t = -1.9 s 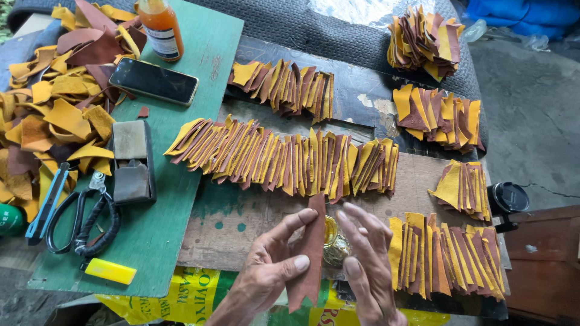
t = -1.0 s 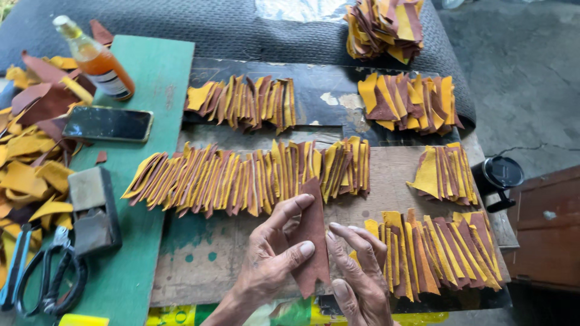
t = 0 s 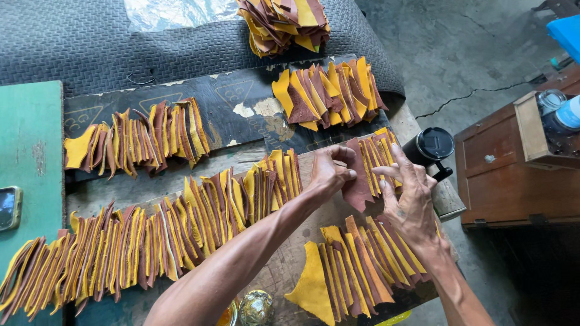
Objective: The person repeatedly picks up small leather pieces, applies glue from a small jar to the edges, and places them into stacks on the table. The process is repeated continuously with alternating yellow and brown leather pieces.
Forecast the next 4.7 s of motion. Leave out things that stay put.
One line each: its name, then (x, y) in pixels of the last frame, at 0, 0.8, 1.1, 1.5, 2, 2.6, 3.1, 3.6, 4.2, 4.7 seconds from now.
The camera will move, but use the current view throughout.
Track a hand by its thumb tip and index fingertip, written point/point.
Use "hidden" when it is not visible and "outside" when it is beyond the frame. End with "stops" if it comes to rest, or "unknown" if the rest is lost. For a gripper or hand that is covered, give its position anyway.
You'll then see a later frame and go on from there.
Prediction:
wide yellow leather piece: (282, 91) (282, 91) (282, 91) (280, 86) (321, 110) (379, 168) (343, 187) (265, 266) outside outside
left hand: (354, 174)/(353, 157) (346, 158)/(352, 151) (297, 98)/(283, 96) (285, 104)/(285, 116) (301, 127)/(305, 127) (296, 192)/(295, 165) (319, 238)/(306, 205) (253, 270)/(253, 250) outside/(127, 304) outside
right hand: (381, 182)/(396, 143) (369, 176)/(373, 136) (367, 182)/(371, 138) (375, 175)/(380, 139) (370, 172)/(396, 134) (387, 172)/(404, 137) (340, 196)/(367, 155) (291, 286)/(285, 230) outside/(220, 294) outside/(212, 320)

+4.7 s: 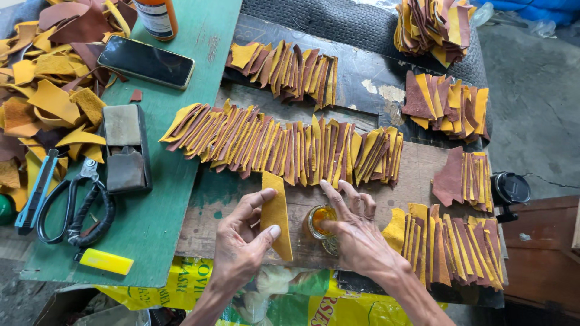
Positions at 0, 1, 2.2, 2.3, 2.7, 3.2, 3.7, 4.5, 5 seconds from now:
wide yellow leather piece: (275, 216) (300, 238) (316, 238) (318, 237) (315, 234) (313, 222) (316, 218) (351, 223) (452, 174)
left hand: (278, 230)/(272, 192) (301, 253)/(300, 209) (318, 251)/(313, 205) (320, 253)/(315, 206) (319, 248)/(312, 203) (322, 243)/(308, 190) (325, 239)/(308, 188) (345, 238)/(347, 193) (442, 186)/(457, 155)
right hand: (349, 248)/(320, 227) (348, 234)/(336, 232) (338, 261)/(332, 232) (337, 261)/(334, 232) (338, 271)/(334, 246) (341, 270)/(334, 237) (330, 270)/(334, 240) (383, 242)/(385, 210) (525, 207)/(547, 182)

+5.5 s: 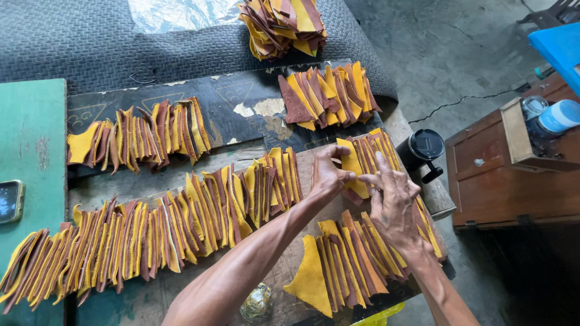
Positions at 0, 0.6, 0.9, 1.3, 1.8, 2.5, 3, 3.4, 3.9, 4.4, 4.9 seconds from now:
pointed brown leather piece: (293, 102) (293, 102) (293, 102) (294, 97) (284, 86) (255, 206) (176, 275) outside outside outside outside
left hand: (353, 175)/(347, 153) (352, 172)/(356, 152) (313, 123)/(315, 119) (294, 119)/(293, 117) (275, 93)/(279, 85) (241, 270)/(244, 252) (179, 284)/(163, 235) outside/(117, 283) outside/(155, 307) outside/(156, 298) outside/(151, 301)
right hand: (371, 188)/(381, 154) (359, 181)/(367, 137) (364, 173)/(370, 131) (365, 171)/(373, 130) (361, 166)/(378, 126) (277, 228)/(311, 170) (245, 301)/(212, 284) (248, 319)/(216, 311) outside (246, 323)/outside (248, 321)/outside

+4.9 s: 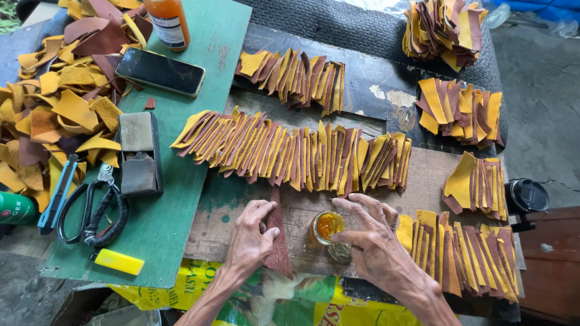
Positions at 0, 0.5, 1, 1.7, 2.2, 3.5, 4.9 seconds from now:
pointed brown leather piece: (276, 235) (275, 239) (302, 264) (317, 255) (332, 261) (298, 223) (304, 201)
left hand: (274, 231)/(273, 205) (273, 234)/(273, 208) (303, 268)/(312, 226) (320, 250)/(323, 208) (334, 260)/(341, 218) (303, 247)/(301, 200) (328, 241)/(303, 173)
right hand: (357, 250)/(332, 243) (357, 258)/(330, 249) (340, 251)/(342, 224) (337, 273)/(334, 240) (357, 241)/(356, 201) (343, 246)/(331, 248) (343, 266)/(336, 248)

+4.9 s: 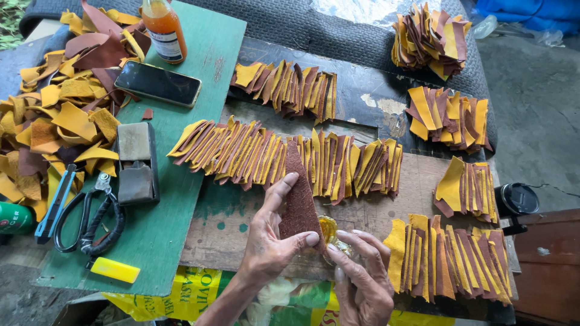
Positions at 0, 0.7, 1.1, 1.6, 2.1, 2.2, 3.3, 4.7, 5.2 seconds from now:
pointed brown leather piece: (298, 201) (341, 193) (381, 209) (437, 194) (451, 179) (451, 179) (453, 178) (441, 179) (441, 179)
narrow yellow leather strip: (422, 109) (422, 109) (422, 109) (422, 109) (422, 109) (422, 109) (422, 109) (415, 106) (472, 113)
left hand: (321, 239)/(297, 175) (355, 231)/(332, 170) (373, 225)/(367, 185) (416, 207)/(415, 181) (441, 182)/(446, 166) (441, 182)/(445, 166) (439, 184)/(447, 173) (415, 125)/(412, 123) (454, 139)/(456, 138)
right hand: (337, 265)/(330, 246) (378, 260)/(373, 243) (419, 247)/(413, 220) (510, 201)/(527, 169) (476, 191)/(508, 159) (471, 193)/(501, 162) (461, 193)/(485, 159) (464, 181)/(486, 152) (493, 159)/(532, 138)

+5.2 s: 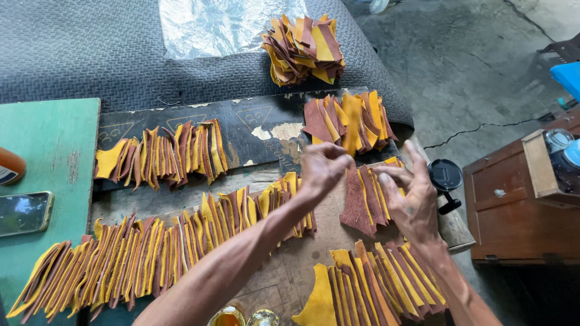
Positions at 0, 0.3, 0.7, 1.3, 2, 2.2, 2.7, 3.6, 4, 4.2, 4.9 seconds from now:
narrow yellow leather strip: (351, 127) (393, 155) (375, 190) (370, 190) (335, 227) (310, 254) outside outside outside outside outside
left hand: (345, 158)/(347, 156) (380, 199)/(380, 197) (325, 184)/(325, 182) (308, 187)/(313, 183) (319, 207)/(313, 170) (290, 253)/(308, 238) outside/(171, 303) outside outside outside outside
right hand: (382, 175)/(409, 141) (378, 174)/(427, 142) (374, 207)/(411, 162) (369, 205)/(397, 165) (353, 235)/(367, 170) (319, 253)/(342, 184) outside outside outside/(216, 315) outside/(218, 312) outside

